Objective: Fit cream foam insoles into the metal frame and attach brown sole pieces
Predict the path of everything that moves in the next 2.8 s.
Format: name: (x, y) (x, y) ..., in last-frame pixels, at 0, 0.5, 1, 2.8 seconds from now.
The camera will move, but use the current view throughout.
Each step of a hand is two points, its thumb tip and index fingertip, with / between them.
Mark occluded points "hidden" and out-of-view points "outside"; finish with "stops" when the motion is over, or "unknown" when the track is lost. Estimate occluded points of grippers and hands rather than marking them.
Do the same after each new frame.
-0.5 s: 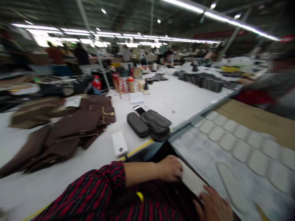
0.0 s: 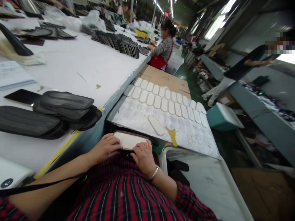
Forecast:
cream foam insole on brown sole piece: (131, 141) (131, 140) (131, 141) (139, 148)
left hand: (119, 151)/(123, 149) (121, 148)/(123, 148) (113, 147)/(114, 141) (130, 154)/(130, 133)
right hand: (133, 154)/(133, 151) (132, 149)/(134, 148) (130, 150)/(127, 151) (148, 162)/(149, 154)

